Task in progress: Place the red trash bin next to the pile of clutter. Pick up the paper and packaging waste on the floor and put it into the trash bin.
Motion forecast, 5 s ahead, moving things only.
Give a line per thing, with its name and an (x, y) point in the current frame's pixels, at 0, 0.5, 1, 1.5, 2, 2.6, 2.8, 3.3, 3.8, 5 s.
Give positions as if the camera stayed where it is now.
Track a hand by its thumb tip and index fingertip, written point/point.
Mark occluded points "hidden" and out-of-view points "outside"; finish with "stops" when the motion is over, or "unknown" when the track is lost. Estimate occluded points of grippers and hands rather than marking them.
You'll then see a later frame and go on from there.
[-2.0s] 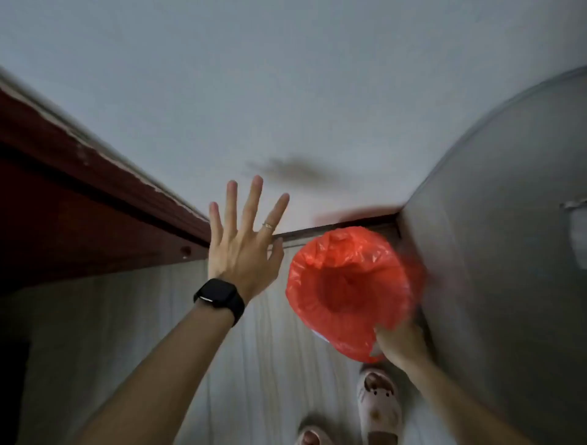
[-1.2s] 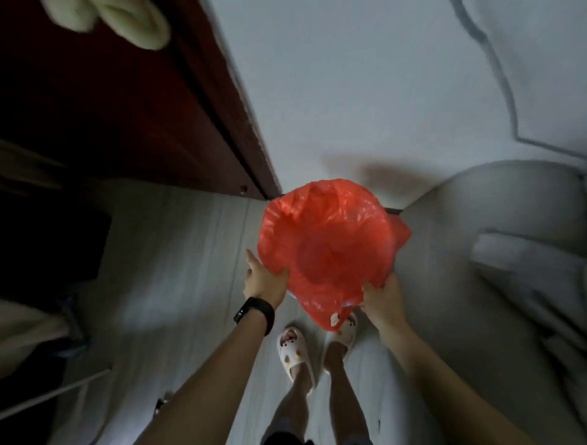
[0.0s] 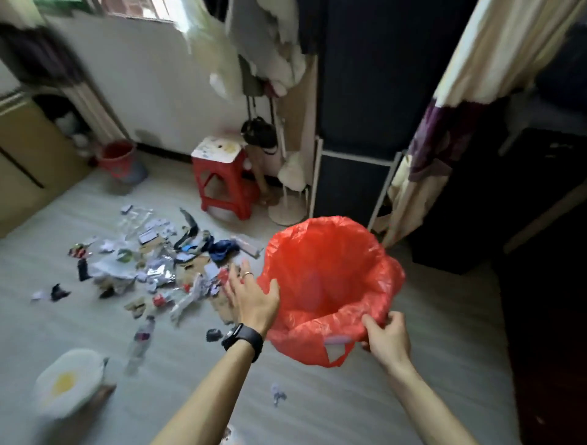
trash bin with red liner: (327, 286) (154, 283) (90, 250) (49, 222) (5, 227) outside outside outside outside (10, 258)
left hand: (274, 280)/(248, 265) (92, 304)/(89, 295) (33, 276)/(30, 278) outside outside outside outside outside outside (53, 287)/(56, 285)
right hand: (364, 317)/(377, 319) (184, 286)/(196, 283) (135, 248)/(136, 256) (82, 196)/(101, 183) (42, 203)/(44, 193) (1, 213)/(9, 206) (1, 211)/(7, 203) (8, 229)/(14, 224) (19, 274)/(29, 272) (74, 291)/(78, 289)

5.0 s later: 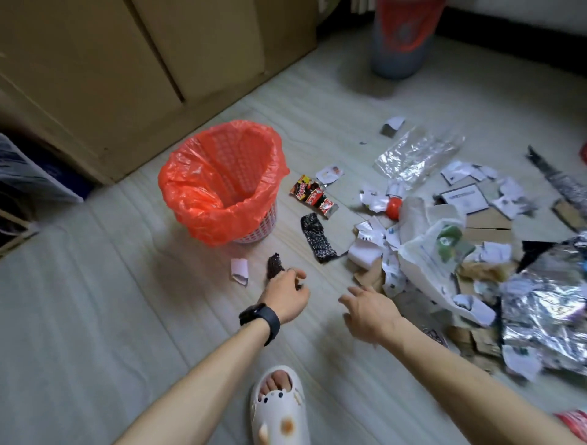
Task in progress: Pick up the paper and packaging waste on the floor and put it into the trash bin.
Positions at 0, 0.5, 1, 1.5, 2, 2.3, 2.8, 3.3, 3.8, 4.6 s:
trash bin with red liner: (225, 182) (225, 182) (225, 182) (225, 182) (225, 182) (225, 182) (216, 236) (200, 256) stops
small folded white paper: (239, 271) (239, 271) (249, 275) (253, 275) (198, 168) hidden hidden hidden hidden hidden
white foam block with paper scrap: (364, 253) (364, 253) (358, 256) (346, 255) (252, 156) (232, 290) (232, 290) (232, 290) (232, 290) hidden
white plastic mailer bag: (433, 257) (433, 257) (433, 257) (433, 257) (433, 257) (433, 257) (433, 257) (433, 257) (433, 257) (457, 197)
left hand: (305, 287)/(306, 279) (251, 286)/(252, 265) (259, 292)/(255, 275) (254, 279)/(249, 270) (197, 171)/(190, 158) (192, 204)/(161, 184) (179, 269)/(143, 244) (203, 277)/(192, 229) (405, 253)/(414, 228) (448, 145)/(443, 145)
right hand: (345, 313)/(343, 302) (369, 297)/(374, 271) (366, 273)/(361, 244) (334, 269)/(346, 250) (243, 170)/(260, 149) (245, 183)/(261, 154) (249, 254)/(269, 205) (269, 282)/(282, 249) (511, 280)/(518, 252) outside

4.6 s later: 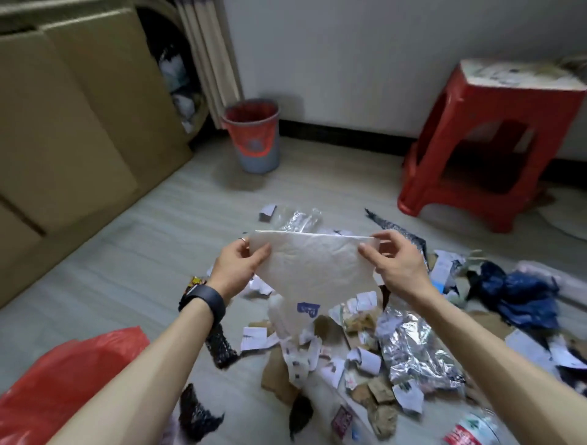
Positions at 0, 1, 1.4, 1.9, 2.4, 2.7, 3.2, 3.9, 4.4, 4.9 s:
white plastic mailer bag: (312, 271) (284, 379) (291, 384) (278, 350) (284, 353) (285, 375) (283, 375) (282, 355) (281, 351) (274, 319)
left hand: (270, 248)/(268, 247) (190, 325)/(204, 320) (198, 325)/(194, 293) (218, 325)/(213, 297) (193, 343)/(201, 292) (194, 312)/(188, 289) (181, 319)/(200, 310) (185, 332)/(178, 320) (199, 337)/(184, 314) (201, 320)/(209, 301)
right hand: (360, 245)/(367, 240) (343, 313)/(319, 314) (328, 317)/(325, 278) (334, 294)/(326, 277) (343, 291)/(332, 279) (341, 301)/(324, 290) (317, 305)/(310, 289) (328, 303)/(315, 301) (311, 312)/(320, 277) (318, 299)/(316, 275)

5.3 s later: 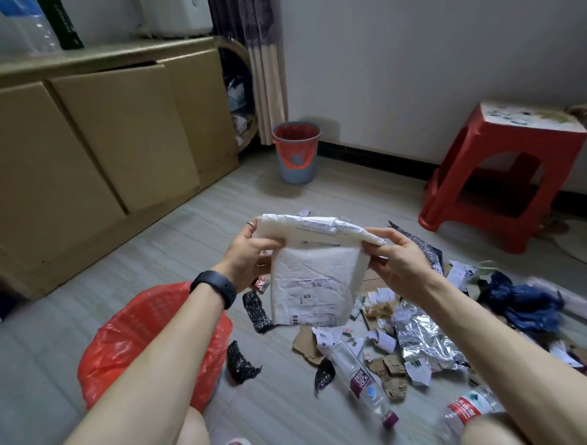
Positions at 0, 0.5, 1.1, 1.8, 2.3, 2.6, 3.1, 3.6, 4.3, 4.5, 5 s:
white plastic mailer bag: (316, 269) (308, 261) (307, 258) (300, 258) (269, 251) (240, 247) (177, 320) (161, 334) (181, 339) stops
left hand: (285, 244)/(279, 226) (276, 240)/(282, 251) (280, 247)/(285, 245) (270, 253)/(264, 235) (243, 245)/(245, 249) (214, 253)/(208, 238) (123, 333)/(122, 311) (114, 348)/(114, 304) (137, 314)/(133, 290) (188, 287)/(193, 265) (330, 323)/(334, 310)
right hand: (363, 250)/(363, 236) (352, 248)/(353, 241) (352, 241)/(340, 248) (337, 264)/(333, 240) (302, 260)/(291, 239) (265, 253)/(273, 238) (193, 307)/(176, 292) (147, 315)/(151, 307) (161, 314)/(173, 293) (225, 277)/(228, 267) (384, 307)/(382, 305)

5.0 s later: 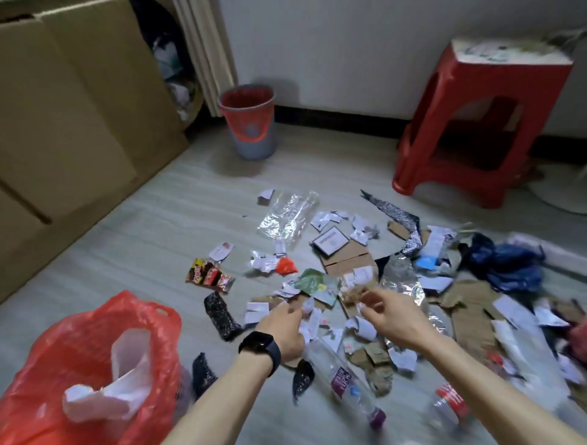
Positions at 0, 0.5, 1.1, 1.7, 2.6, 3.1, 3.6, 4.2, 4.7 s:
white paper scraps: (310, 323) (304, 330) (311, 322) (108, 320) (76, 388) hidden hidden hidden hidden
curled white paper scraps: (362, 328) (338, 337) (341, 338) (221, 286) (108, 395) stops
clear bottle with purple label: (343, 382) (342, 379) (294, 374) stops
flat white paper piece: (257, 312) (257, 312) (257, 312) (257, 312) (257, 312) (257, 312) (257, 312) (261, 299) (222, 271)
green wrapper with paper scraps: (315, 285) (315, 285) (315, 285) (315, 285) (315, 285) (315, 285) (315, 285) (319, 277) (300, 247)
left hand: (300, 332)/(304, 312) (300, 335)/(320, 307) (313, 323)/(315, 316) (112, 310)/(119, 302) (49, 401)/(57, 370) (106, 349)/(117, 315) (238, 305)/(239, 288) (258, 305)/(270, 294) (221, 274)/(226, 269)
right hand: (360, 307)/(358, 302) (330, 340)/(336, 317) (347, 337)/(337, 326) (217, 296)/(219, 308) (136, 353)/(128, 323) (216, 313)/(220, 295) (286, 307)/(290, 291) (301, 282)/(299, 282) (304, 238)/(300, 244)

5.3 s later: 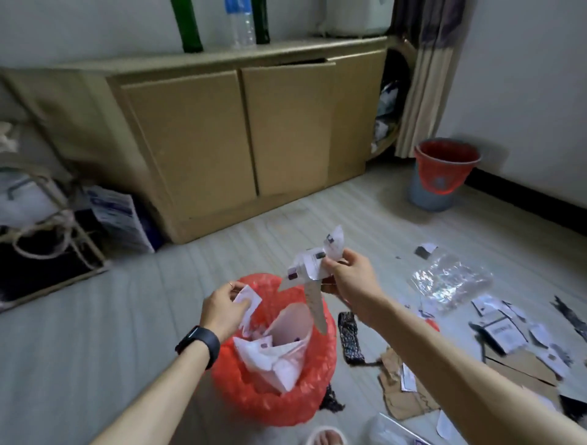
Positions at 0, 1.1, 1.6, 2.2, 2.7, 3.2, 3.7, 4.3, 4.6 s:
white plastic mailer bag: (280, 349) (280, 349) (280, 349) (280, 349) (280, 349) (280, 349) (280, 349) (288, 325) (282, 339)
flat white paper piece: (246, 304) (247, 336) stops
green wrapper with paper scraps: (314, 271) hidden hidden hidden (290, 335) (290, 335) hidden hidden hidden
red and black snack wrapper: (348, 293) (348, 293) (348, 293) (358, 302) (389, 303) (313, 273) (245, 325) (248, 344) (248, 344)
crumpled paper and red plastic scrap: (429, 318) (429, 318) (429, 318) (399, 309) (443, 323) (396, 297) (273, 329) (295, 336) (295, 336)
left hand: (246, 299)/(250, 293) (303, 322)/(302, 318) (373, 300)/(369, 295) (362, 306)/(359, 300) (386, 302)/(384, 295) (313, 270)/(312, 266) (249, 336)/(241, 307) (299, 360)/(300, 341) (293, 364)/(290, 360)
right hand: (325, 263)/(316, 261) (336, 341)/(343, 332) (422, 329)/(428, 318) (408, 320)/(404, 311) (441, 319)/(440, 317) (407, 295)/(396, 283) (291, 328)/(278, 312) (319, 345)/(325, 329) (320, 342)/(325, 329)

